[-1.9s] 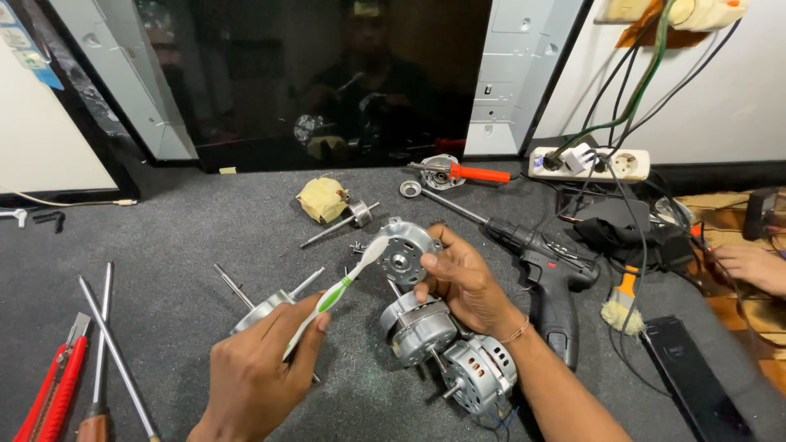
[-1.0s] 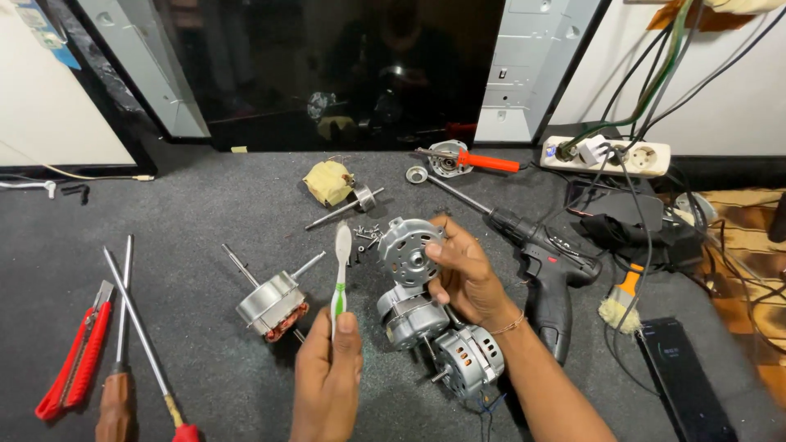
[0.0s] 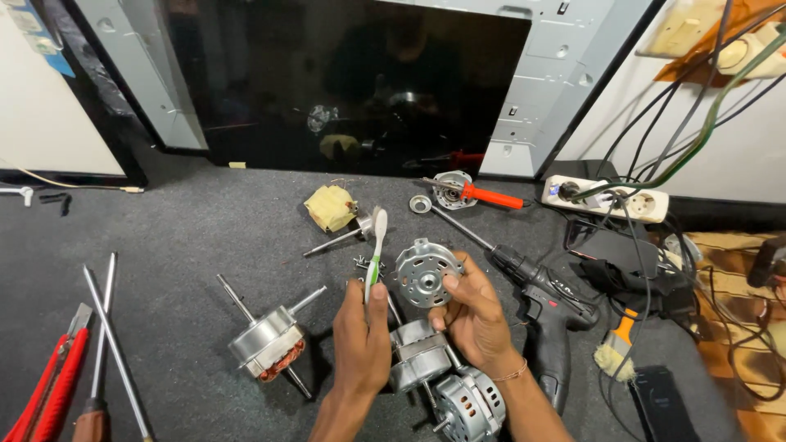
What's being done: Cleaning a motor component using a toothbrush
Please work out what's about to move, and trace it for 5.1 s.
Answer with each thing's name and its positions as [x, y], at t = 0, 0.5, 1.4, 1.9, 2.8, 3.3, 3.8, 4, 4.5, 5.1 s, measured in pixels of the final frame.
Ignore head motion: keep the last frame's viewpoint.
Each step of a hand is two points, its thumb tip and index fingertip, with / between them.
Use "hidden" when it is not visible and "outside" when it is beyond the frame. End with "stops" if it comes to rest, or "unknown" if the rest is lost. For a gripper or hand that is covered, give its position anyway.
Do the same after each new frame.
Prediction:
green and white toothbrush: [373, 264] [409, 298] [394, 296] [396, 292] [398, 296] [402, 297] stops
round silver motor end cover: [427, 275] [441, 267] [444, 267] [443, 268] [441, 269] [439, 273] [443, 271] [438, 277] stops
left hand: [376, 290]/[377, 310] [400, 312]/[392, 303] [391, 309]/[383, 303] [396, 310]/[386, 303] [397, 309]/[393, 294] [395, 312]/[396, 294] [393, 310]/[392, 292] [397, 312]/[397, 294] stops
right hand: [445, 280]/[446, 265] [457, 275]/[457, 262] [462, 272]/[458, 264] [460, 272]/[457, 261] [458, 273]/[456, 265] [453, 273]/[448, 267] [461, 267]/[455, 264] [454, 268]/[449, 270] [456, 265]/[450, 273] [460, 265]/[453, 276]

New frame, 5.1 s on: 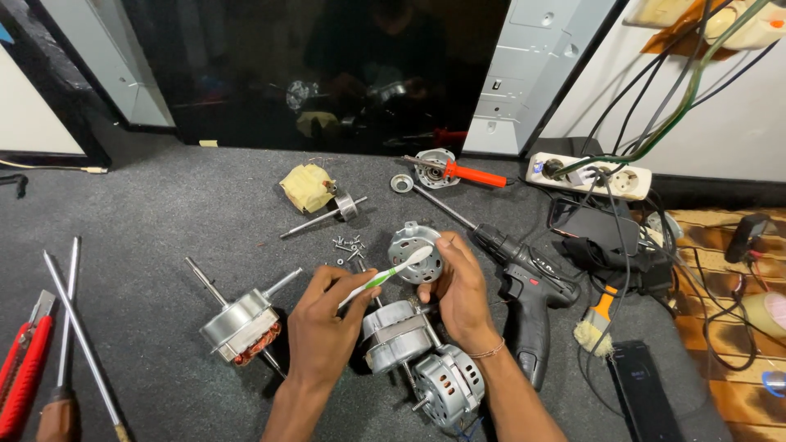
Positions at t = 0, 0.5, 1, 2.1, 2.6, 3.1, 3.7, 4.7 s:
round silver motor end cover: [418, 255] [419, 252] [419, 252] [419, 251] [424, 248] [429, 245] [434, 242] [437, 242]
right hand: [439, 240]/[433, 252] [440, 240]/[431, 245] [440, 241]/[429, 247] [438, 242]/[428, 245] [446, 240]/[436, 241] [454, 239]/[442, 239] [461, 238]/[449, 237] [466, 238]/[459, 243]

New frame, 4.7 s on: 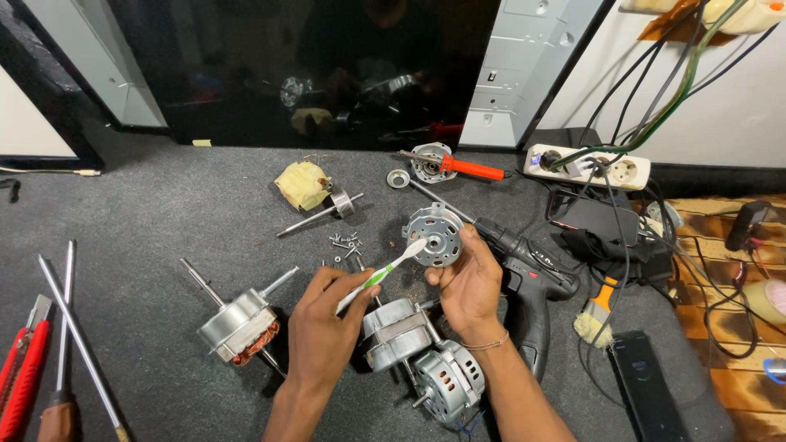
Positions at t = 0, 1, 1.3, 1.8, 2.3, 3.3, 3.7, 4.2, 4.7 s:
right hand: [463, 232]/[456, 237] [455, 234]/[451, 237] [453, 233]/[443, 233] [451, 234]/[439, 231] [450, 234]/[439, 232] [448, 235]/[445, 241] stops

